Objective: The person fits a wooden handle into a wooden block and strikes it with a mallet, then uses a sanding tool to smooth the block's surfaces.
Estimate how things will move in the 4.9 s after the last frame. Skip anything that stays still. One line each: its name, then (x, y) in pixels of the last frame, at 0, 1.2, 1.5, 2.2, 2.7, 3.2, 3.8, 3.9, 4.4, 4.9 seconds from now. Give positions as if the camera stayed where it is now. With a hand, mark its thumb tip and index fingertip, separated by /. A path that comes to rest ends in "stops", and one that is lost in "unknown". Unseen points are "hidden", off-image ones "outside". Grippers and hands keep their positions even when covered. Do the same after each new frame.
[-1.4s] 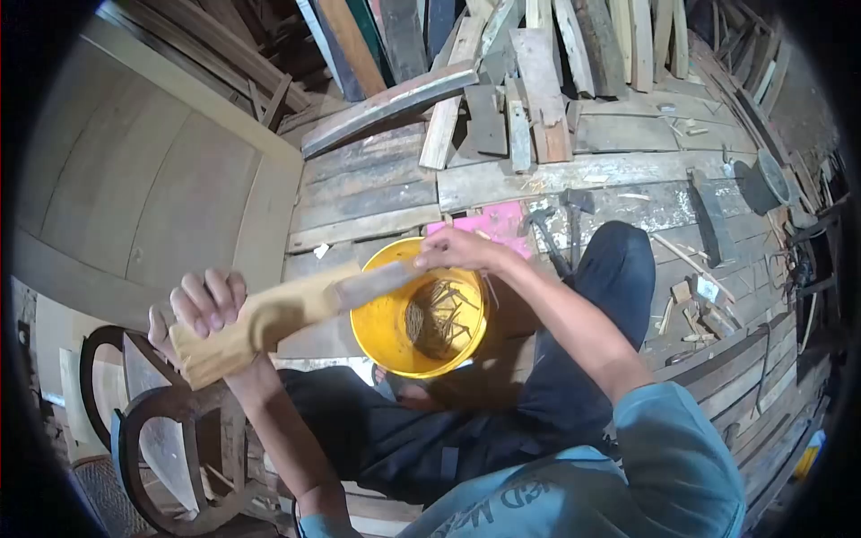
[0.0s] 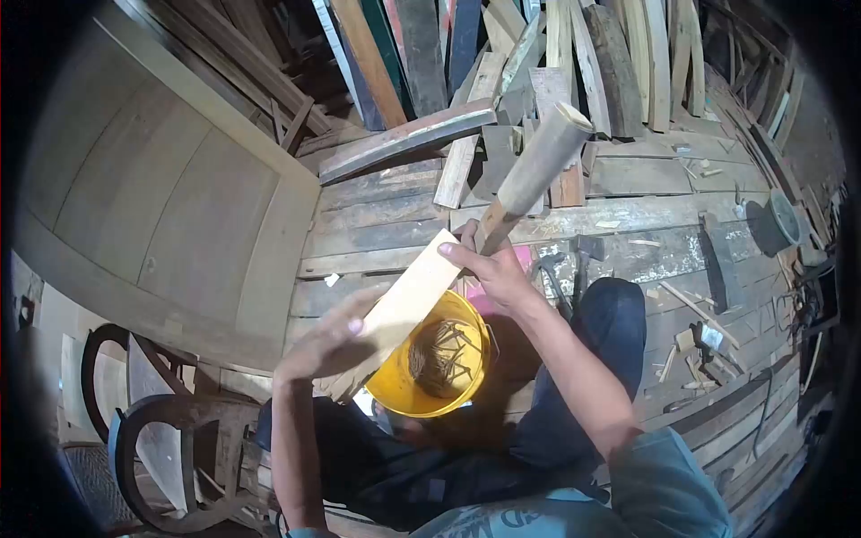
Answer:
pale wooden block: (402, 309) (401, 323) (398, 323) (397, 324) (399, 325) (376, 306) stops
sandpaper-wrapped wooden stick: (522, 188) (499, 193) (501, 203) (504, 205) (504, 205) (497, 202) (469, 216) (469, 218) (463, 216) (468, 209)
left hand: (361, 326)/(389, 287) (413, 343)/(401, 318) (414, 330)/(401, 327) (416, 344)/(405, 319) (415, 348)/(400, 315) (402, 325)/(389, 285) (405, 323)/(387, 287) (404, 323)/(386, 286) (407, 322)/(388, 289) (394, 307)/(383, 287)
right hand: (445, 249)/(473, 255) (429, 270)/(459, 274) (422, 273)/(450, 270) (424, 273)/(450, 274) (425, 271)/(451, 276) (421, 270)/(447, 272) (409, 292)/(436, 291) (410, 292)/(437, 291) (410, 297)/(434, 294) (414, 293)/(444, 290)

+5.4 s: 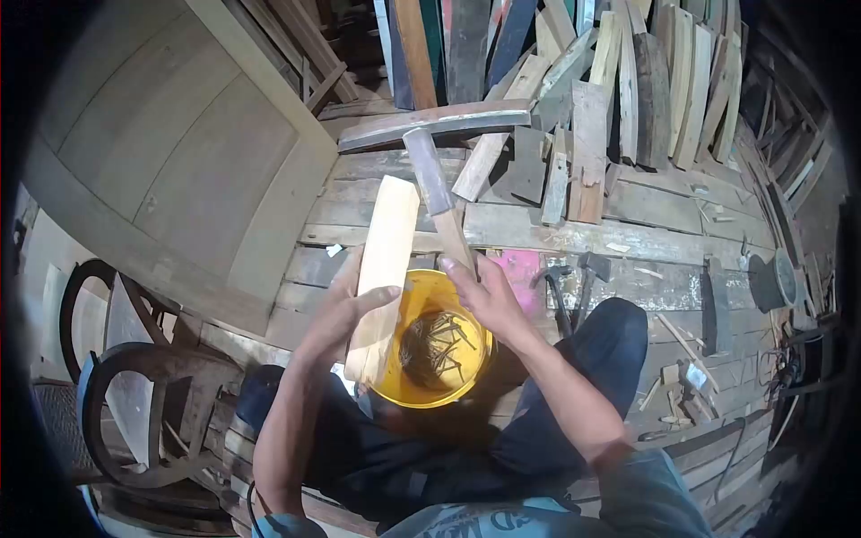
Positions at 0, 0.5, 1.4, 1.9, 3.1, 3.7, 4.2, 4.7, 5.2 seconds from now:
pale wooden block: (383, 272) (309, 246) (246, 232) (249, 231) (268, 218) (293, 223) (248, 227) (292, 214) (271, 225)
sandpaper-wrapped wooden stick: (440, 208) (414, 237) (369, 287) (393, 295) (398, 274) (379, 234) (388, 310) (389, 253) (393, 273)
left hand: (397, 294)/(389, 247) (275, 230)/(318, 221) (213, 273)/(287, 227) (220, 259)/(274, 215) (222, 244)/(282, 215) (253, 250)/(306, 226) (215, 255)/(270, 211) (251, 243)/(290, 205) (236, 252)/(289, 213)
right hand: (449, 262)/(444, 269) (431, 293)/(432, 284) (398, 308)/(409, 321) (416, 311)/(422, 325) (417, 308)/(415, 322) (402, 270)/(398, 297) (406, 326)/(413, 346) (408, 292)/(417, 313) (418, 303)/(419, 312)

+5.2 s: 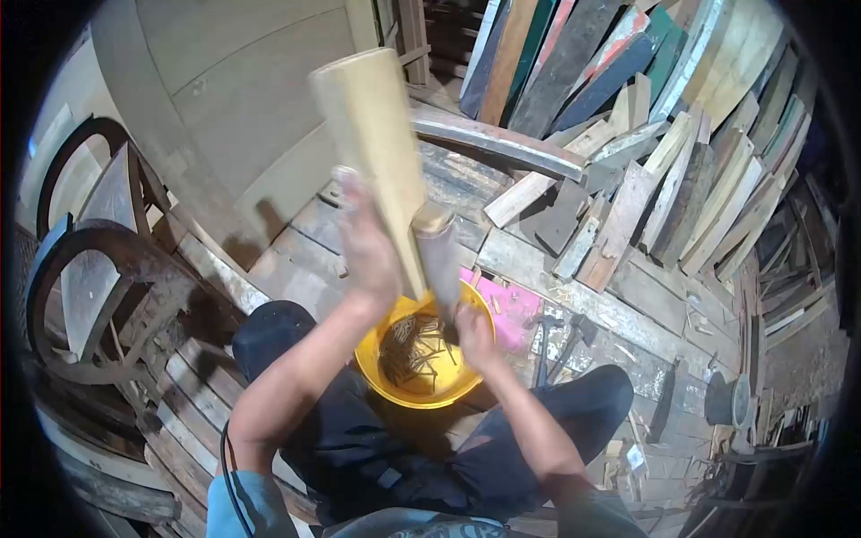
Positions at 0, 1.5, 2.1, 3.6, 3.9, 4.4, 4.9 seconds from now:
pale wooden block: (383, 172) (363, 164) (343, 161) (376, 162) (389, 167) (396, 178) (370, 167)
sandpaper-wrapped wooden stick: (441, 269) (425, 307) (423, 298) (428, 293) (432, 287) (437, 260) (423, 301)
left hand: (338, 181)/(398, 169) (303, 169)/(380, 152) (290, 174)/(368, 155) (323, 171)/(395, 170) (342, 168)/(402, 172) (344, 182)/(408, 174) (321, 169)/(396, 172)
right hand: (458, 307)/(447, 314) (442, 327)/(437, 337) (444, 323)/(438, 329) (447, 322)/(442, 334) (444, 318)/(436, 330) (450, 293)/(448, 315) (443, 322)/(440, 341)

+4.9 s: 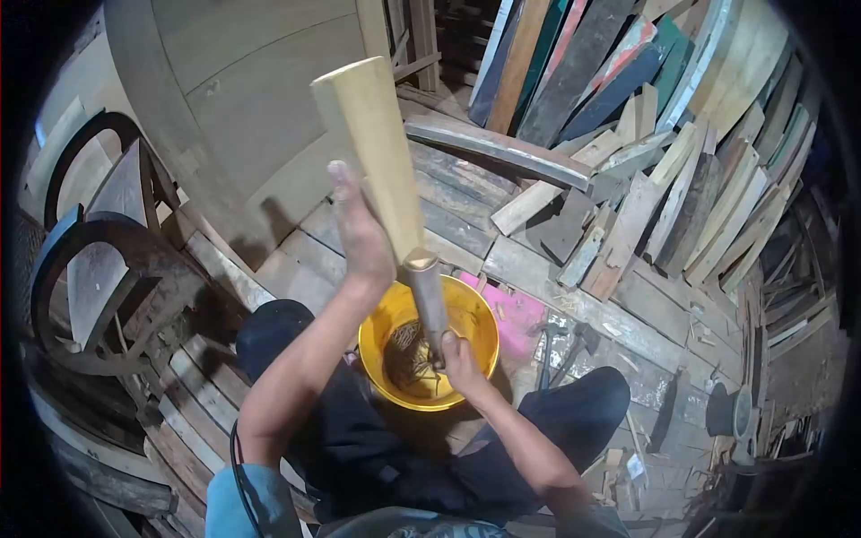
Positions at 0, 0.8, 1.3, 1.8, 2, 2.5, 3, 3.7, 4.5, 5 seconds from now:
pale wooden block: (382, 172) (416, 188) (386, 169) (435, 185) (392, 166) (417, 177) (421, 189) (425, 184) (380, 172) (405, 177)
sandpaper-wrapped wooden stick: (429, 304) (451, 252) (427, 306) (467, 250) (436, 282) (449, 297) (459, 250) (457, 254) (435, 286) (444, 279)
left hand: (336, 173)/(407, 177) (353, 185)/(415, 180) (338, 172)/(406, 170) (384, 204)/(413, 195) (343, 179)/(413, 169) (364, 176)/(427, 191) (361, 191)/(414, 186) (367, 189)/(402, 170) (338, 178)/(398, 170) (353, 179)/(407, 171)
right hand: (449, 325)/(445, 343) (461, 288)/(442, 309) (452, 319)/(439, 330) (464, 289)/(446, 318) (450, 315)/(445, 331) (461, 327)/(441, 316) (467, 288)/(444, 310) (461, 292)/(441, 316) (455, 313)/(446, 332) (457, 313)/(446, 328)

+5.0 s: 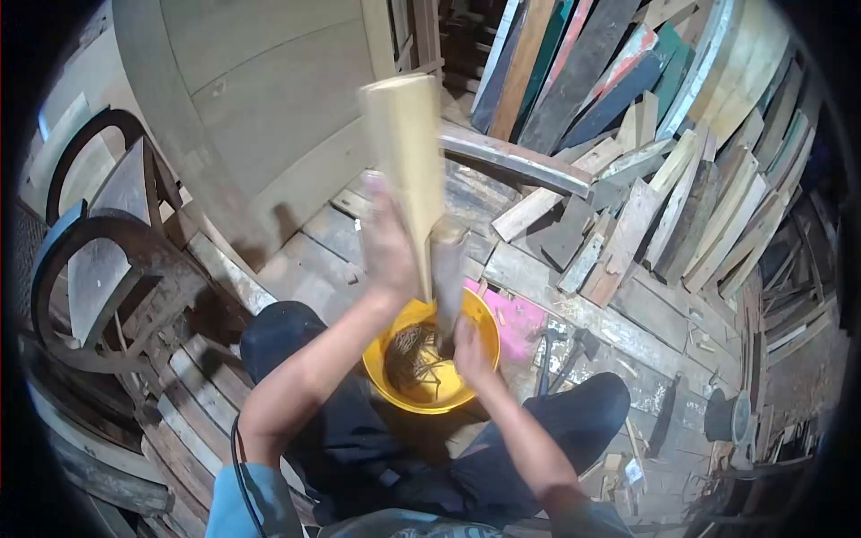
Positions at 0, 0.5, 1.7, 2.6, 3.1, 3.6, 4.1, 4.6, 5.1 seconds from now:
pale wooden block: (413, 182) (400, 186) (389, 180) (428, 186) (415, 184) (383, 166) (396, 176) (387, 176) (430, 198)
sandpaper-wrapped wooden stick: (447, 282) (445, 269) (433, 309) (454, 279) (449, 268) (440, 304) (437, 274) (440, 300) (463, 253)
left hand: (363, 183)/(415, 176) (361, 188)/(417, 192) (335, 177)/(406, 177) (377, 183)/(431, 191) (360, 186)/(429, 187) (328, 171)/(398, 162) (324, 187)/(402, 174) (335, 184)/(408, 174) (355, 195)/(406, 179)
right hand: (459, 316)/(448, 332) (459, 302)/(454, 320) (449, 334)/(442, 348) (458, 310)/(456, 288) (462, 297)/(457, 272) (450, 321)/(442, 316) (451, 306)/(444, 327) (457, 327)/(444, 341) (464, 300)/(453, 313)

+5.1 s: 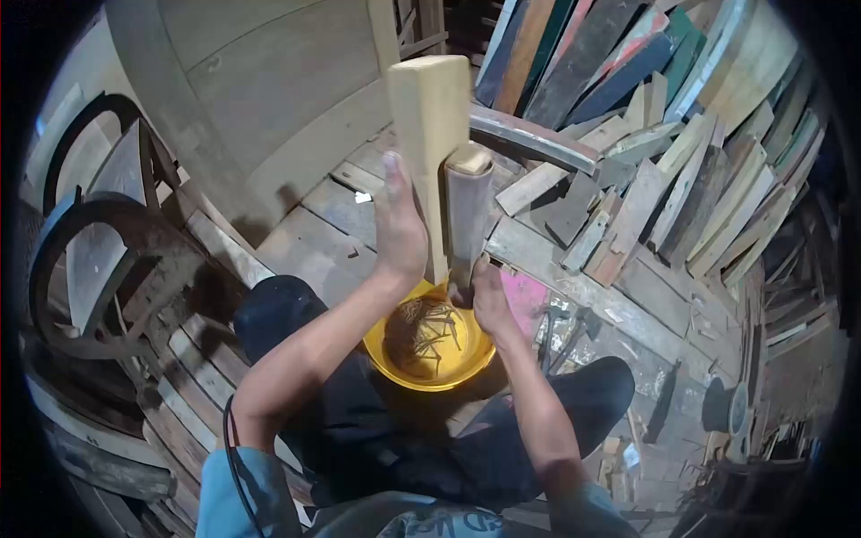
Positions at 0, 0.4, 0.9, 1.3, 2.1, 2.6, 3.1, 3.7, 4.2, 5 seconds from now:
pale wooden block: (432, 164) (412, 147) (433, 165) (430, 154) (398, 150) (411, 150) (404, 151) (380, 138) (364, 137) (420, 156)
sandpaper-wrapped wooden stick: (465, 225) (451, 272) (468, 220) (459, 248) (447, 245) (445, 263) (442, 239) (437, 235) (442, 276) (466, 217)
left hand: (351, 160)/(406, 145) (356, 147)/(416, 142) (380, 167)/(422, 154) (382, 158)/(432, 149) (344, 161)/(414, 145) (371, 153)/(433, 140) (337, 152)/(412, 144) (311, 154)/(378, 121) (295, 138)/(371, 112) (355, 162)/(415, 145)
right hand: (466, 273)/(454, 287) (457, 295)/(457, 274) (470, 259)/(470, 244) (467, 281)/(469, 264) (463, 277)/(461, 259) (458, 297)/(460, 273) (461, 271)/(459, 250) (460, 269)/(463, 251) (452, 293)/(450, 276) (481, 249)/(469, 229)

